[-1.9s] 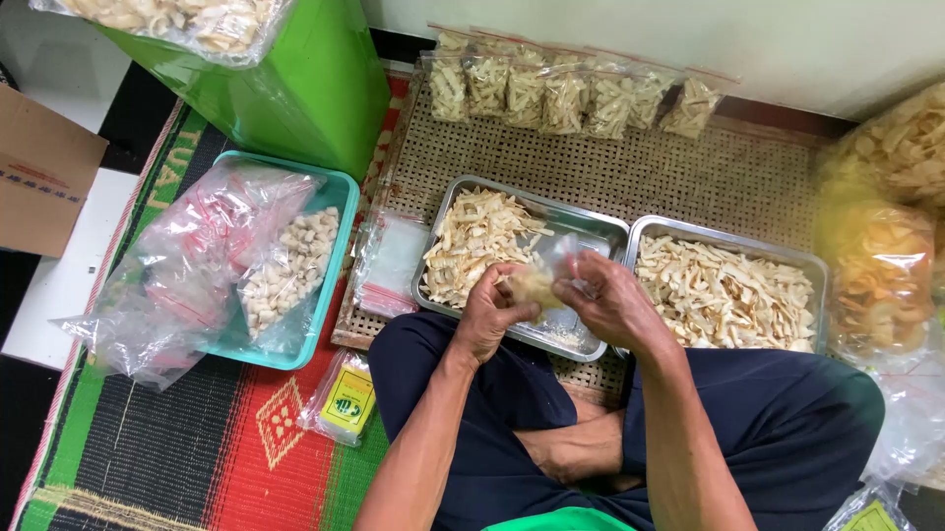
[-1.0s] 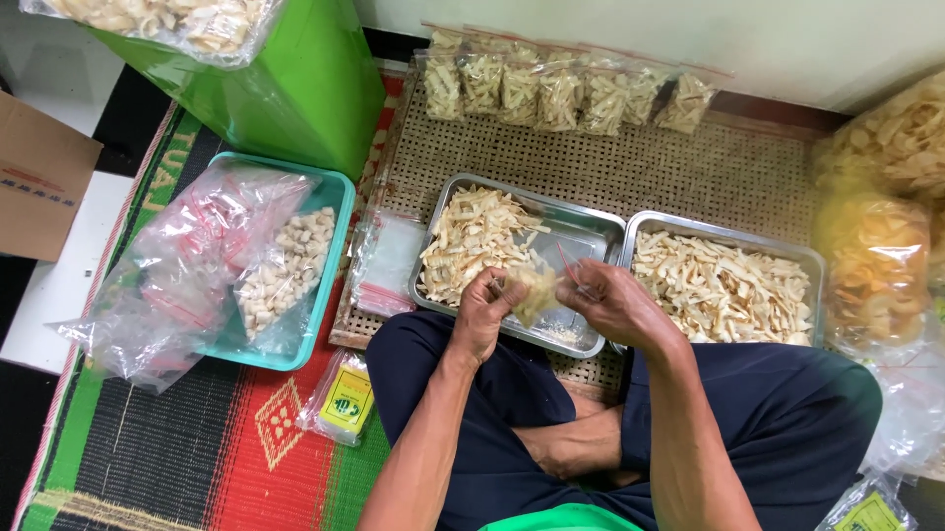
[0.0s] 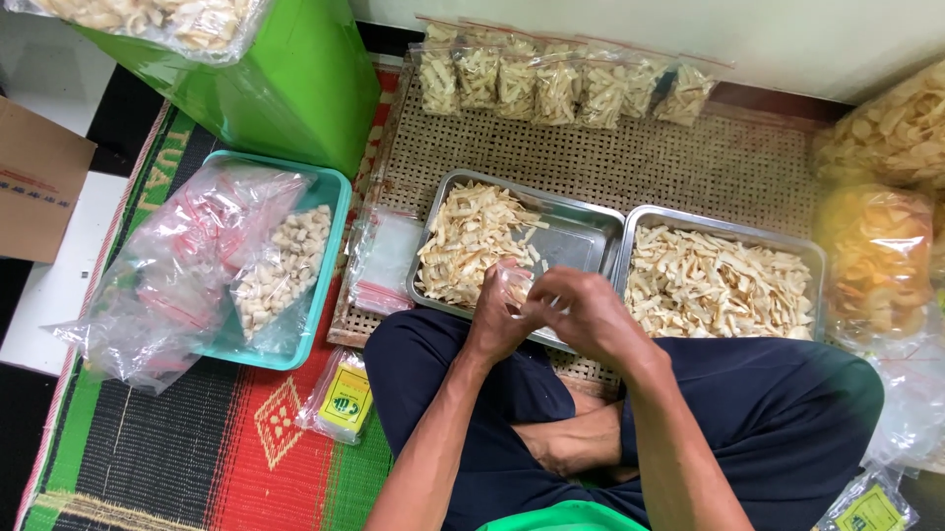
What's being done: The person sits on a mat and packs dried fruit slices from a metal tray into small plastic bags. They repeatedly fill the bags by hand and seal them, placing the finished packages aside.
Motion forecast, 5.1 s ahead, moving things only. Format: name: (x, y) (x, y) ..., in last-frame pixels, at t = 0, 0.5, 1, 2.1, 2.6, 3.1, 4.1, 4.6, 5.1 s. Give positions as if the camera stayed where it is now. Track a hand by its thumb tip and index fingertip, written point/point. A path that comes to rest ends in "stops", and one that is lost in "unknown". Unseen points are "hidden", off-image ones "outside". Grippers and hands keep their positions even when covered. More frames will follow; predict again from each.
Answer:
small clear zip bag of dried slices: (514, 288) (476, 255) (482, 261) (514, 283) (517, 287) (518, 280) (527, 287) stops
left hand: (550, 314)/(515, 261) (506, 264)/(482, 237) (517, 269)/(493, 245) (540, 301)/(515, 251) (538, 306)/(523, 258) (543, 303)/(513, 250) (538, 305)/(530, 282) (543, 312)/(536, 286) (523, 296)/(529, 277)
right hand: (530, 307)/(527, 310) (544, 304)/(548, 258) (526, 276)/(528, 268) (544, 294)/(546, 307) (538, 285)/(531, 292) (531, 297)/(534, 306) (549, 283)/(559, 275) (538, 305)/(537, 306) (543, 297)/(543, 297)

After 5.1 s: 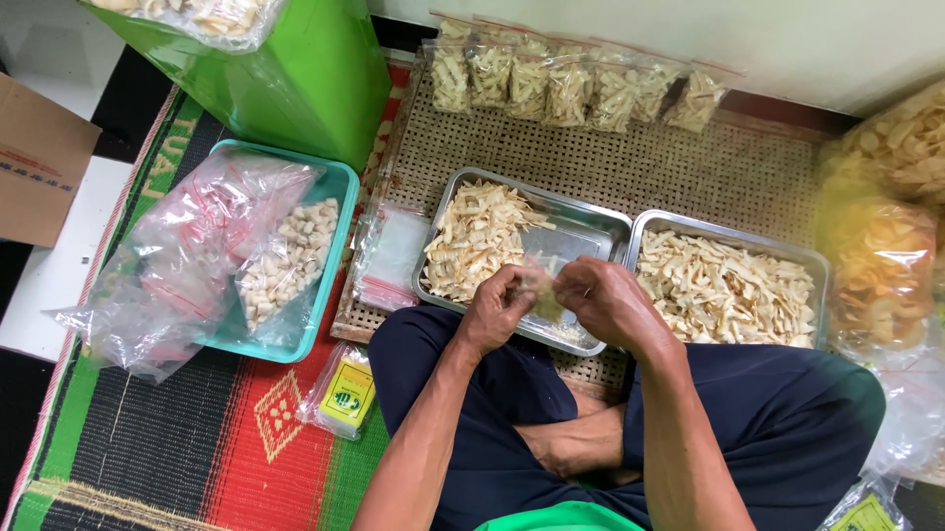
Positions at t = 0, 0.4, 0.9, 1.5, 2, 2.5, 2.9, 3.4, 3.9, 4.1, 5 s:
small clear zip bag of dried slices: (542, 292) (547, 296) (541, 280) (541, 297) (531, 284) (516, 274) (524, 286) (522, 290) (525, 295) (523, 290) (530, 300)
pinch of dried fruit slices: hidden hidden hidden hidden hidden hidden hidden (583, 300) (550, 289) (551, 289) hidden
left hand: (533, 296)/(539, 277) (548, 303)/(539, 283) (565, 321)/(520, 243) (562, 336)/(554, 281) (553, 309)/(547, 292) (534, 299)/(522, 282) (554, 307)/(546, 269) (554, 317)/(544, 274) (549, 314)/(529, 280) (547, 310)/(526, 277) (555, 322)/(535, 288)
right hand: (554, 297)/(555, 297) (566, 303)/(573, 309) (555, 290)/(550, 295) (559, 287)/(571, 295) (555, 264)/(551, 256) (530, 307)/(539, 269) (543, 303)/(543, 288) (578, 304)/(581, 287) (545, 307)/(544, 294) (552, 310)/(548, 302) (561, 310)/(561, 332)

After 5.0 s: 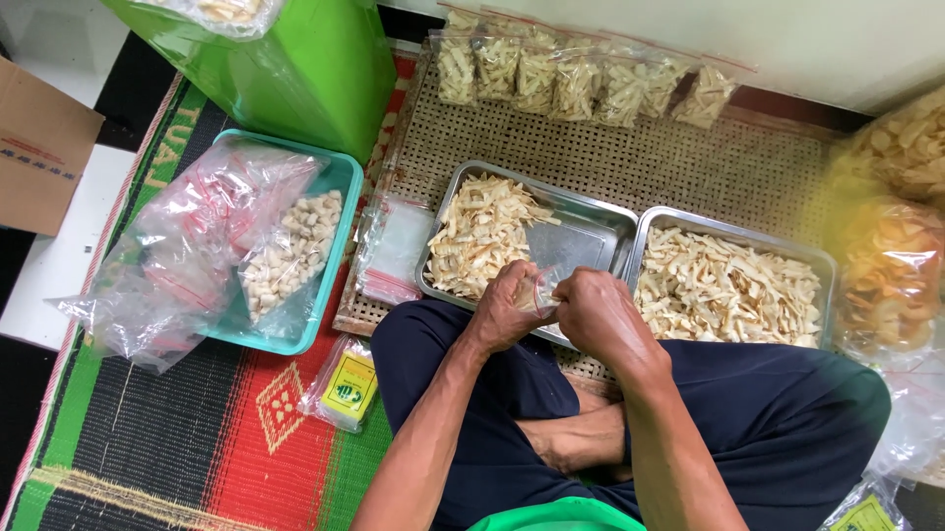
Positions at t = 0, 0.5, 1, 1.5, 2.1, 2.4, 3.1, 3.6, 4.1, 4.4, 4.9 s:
small clear zip bag of dried slices: (536, 295) (535, 299) (537, 300) (544, 301) (547, 293) (547, 296) (539, 290) (527, 272) (495, 248) (502, 251) (502, 253)
left hand: (561, 317)/(541, 283) (560, 318)/(541, 286) (558, 315)/(542, 286) (563, 320)/(545, 293) (561, 320)/(546, 295) (560, 319)/(548, 300) (567, 325)/(546, 276) (555, 292)/(531, 262) (523, 261)/(494, 240) (526, 263)/(499, 246) (526, 267)/(501, 250)
right hand: (567, 305)/(566, 327) (545, 296)/(541, 284) (539, 300)/(541, 291) (575, 296)/(548, 287) (568, 295)/(577, 298) (556, 307)/(554, 295) (534, 323)/(541, 299) (558, 279)/(560, 276) (540, 318)/(538, 294) (516, 300)/(528, 286) (513, 306)/(509, 297)

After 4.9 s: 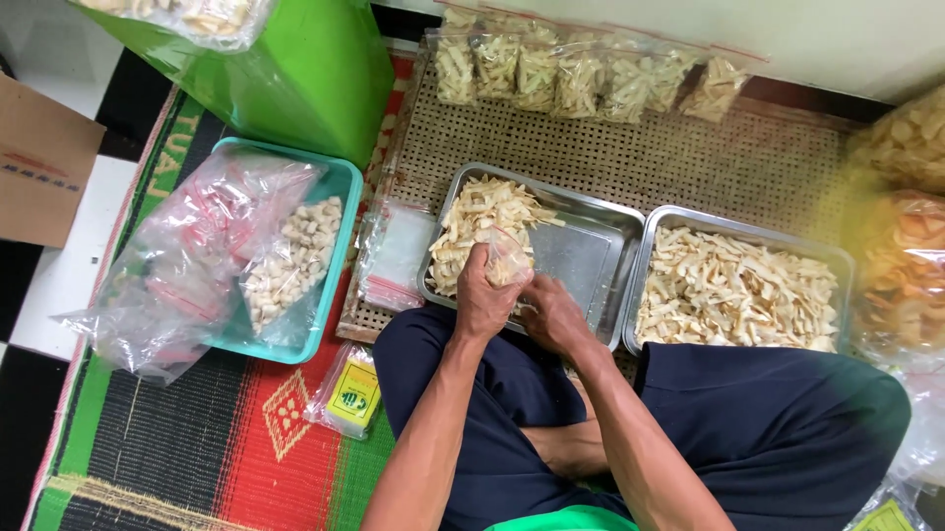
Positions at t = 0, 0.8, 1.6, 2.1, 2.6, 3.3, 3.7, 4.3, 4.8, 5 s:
small clear zip bag of dried slices: (505, 260) (507, 262) (518, 278) (516, 275) (521, 270) (524, 279) (523, 277) (522, 275) (487, 258) (486, 259)
pinch of dried fruit slices: hidden hidden hidden (568, 276) (543, 251) hidden hidden hidden hidden hidden
left hand: (530, 273)/(504, 256) (527, 274)/(504, 260) (551, 292)/(522, 258) (539, 281)/(519, 260) (539, 285)/(519, 262) (546, 289)/(519, 263) (534, 295)/(512, 258) (548, 297)/(528, 259) (518, 270)/(492, 252) (520, 266)/(492, 249)
right hand: (518, 311)/(514, 302) (523, 315)/(516, 319) (541, 338)/(536, 336) (571, 286)/(565, 274) (540, 260)/(541, 248) (542, 294)/(547, 302) (516, 316)/(526, 294) (537, 289)/(533, 284) (514, 306)/(524, 259) (519, 287)/(515, 264)

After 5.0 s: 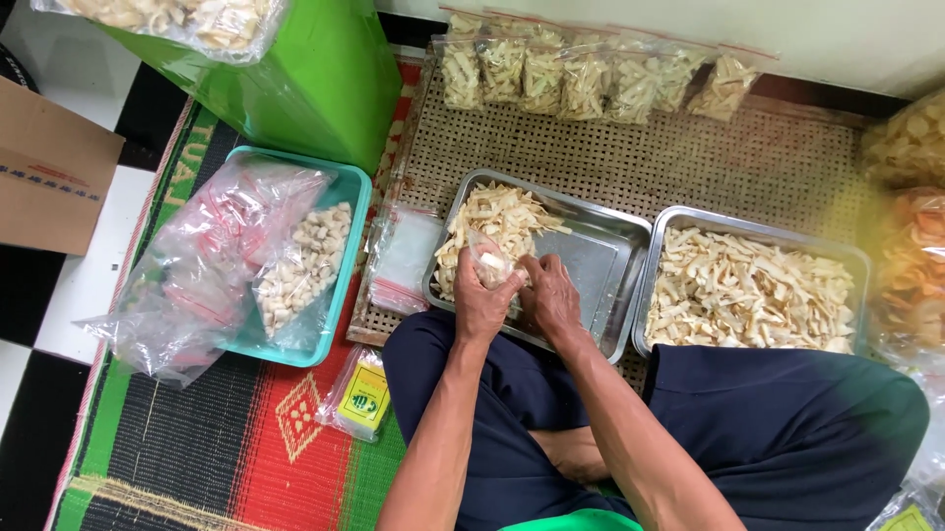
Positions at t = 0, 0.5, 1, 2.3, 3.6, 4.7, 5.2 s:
small clear zip bag of dried slices: (492, 263) (507, 270) (509, 269) (535, 286) (560, 294) (555, 299) (547, 286)
left hand: (526, 269)/(498, 253) (542, 280)/(504, 237) (546, 282)/(509, 243) (558, 299)/(540, 263) (582, 325)/(572, 283) (583, 326)/(567, 293) (564, 302)/(556, 278)
right hand: (525, 290)/(522, 267) (531, 298)/(532, 264) (553, 298)/(552, 292) (559, 293)/(556, 273) (579, 306)/(570, 280) (575, 300)/(579, 304) (576, 276)/(573, 265)

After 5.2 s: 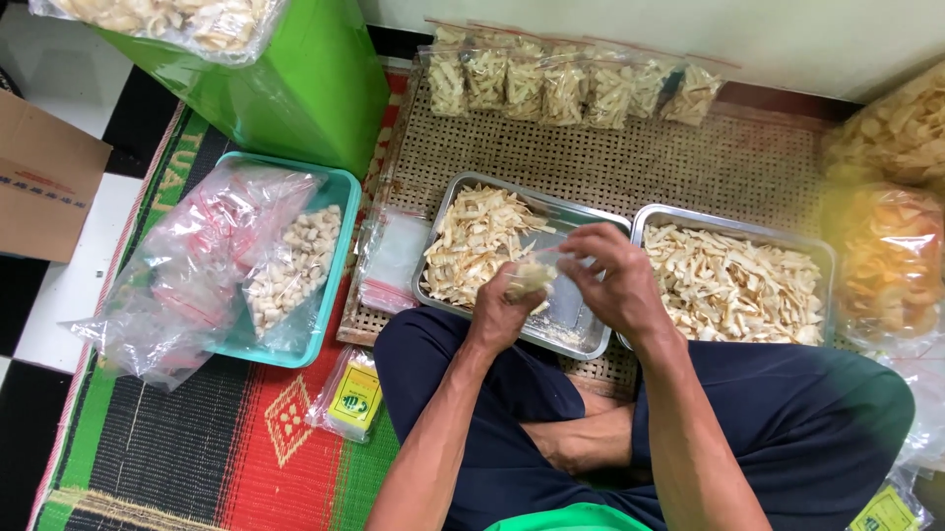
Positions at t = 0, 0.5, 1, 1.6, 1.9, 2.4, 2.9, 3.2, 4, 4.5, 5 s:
small clear zip bag of dried slices: (532, 277) (518, 277) (518, 275) (514, 277) (519, 281) (528, 291) (525, 295) (527, 281) (514, 277) stops
left hand: (549, 293)/(540, 271) (534, 287)/(521, 266) (533, 287)/(519, 266) (528, 289)/(513, 269) (536, 296)/(527, 263) (549, 308)/(538, 283) (551, 314)/(538, 287) (546, 308)/(533, 285) (537, 293)/(519, 270) stops
right hand: (559, 266)/(556, 256) (528, 321)/(540, 282) (529, 294)/(544, 293) (549, 302)/(550, 296) (565, 302)/(559, 293) (544, 288)/(539, 269) (533, 293)/(521, 294) (546, 267)/(535, 256) (535, 314)/(524, 298) (555, 316)/(557, 302) (532, 333)/(530, 333)

